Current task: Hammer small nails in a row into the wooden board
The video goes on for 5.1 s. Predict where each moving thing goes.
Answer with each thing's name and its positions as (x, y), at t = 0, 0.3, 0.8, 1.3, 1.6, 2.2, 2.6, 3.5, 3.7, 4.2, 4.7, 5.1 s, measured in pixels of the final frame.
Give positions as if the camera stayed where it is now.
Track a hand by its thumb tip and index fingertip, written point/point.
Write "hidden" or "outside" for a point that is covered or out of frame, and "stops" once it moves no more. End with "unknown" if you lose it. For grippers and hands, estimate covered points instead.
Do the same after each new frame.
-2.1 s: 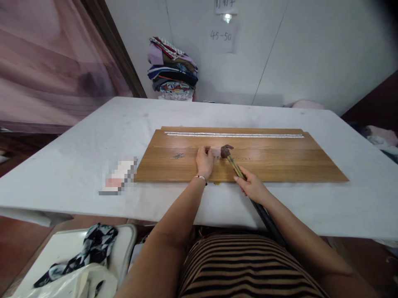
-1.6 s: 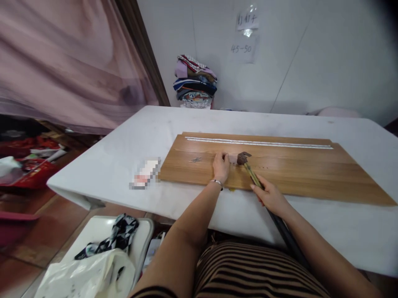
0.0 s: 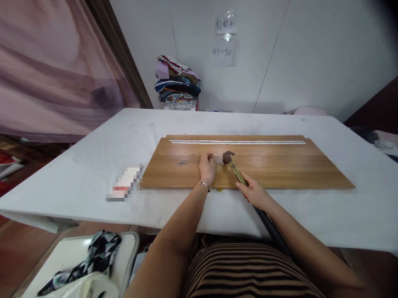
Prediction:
claw hammer with black grip: (240, 177) (240, 177) (240, 177) (240, 177) (241, 176) (232, 167) (205, 187) (209, 187) stops
left hand: (210, 160)/(213, 155) (210, 160)/(213, 155) (210, 160)/(213, 155) (210, 160)/(213, 155) (210, 160)/(213, 155) (226, 150)/(226, 157) (220, 160)/(219, 167) (224, 162)/(220, 171) stops
right hand: (237, 184)/(235, 172) (238, 184)/(235, 172) (238, 183)/(235, 173) (237, 183)/(234, 172) (238, 182)/(235, 171) (226, 169)/(223, 158) (256, 157)/(256, 152) (260, 156)/(261, 154) stops

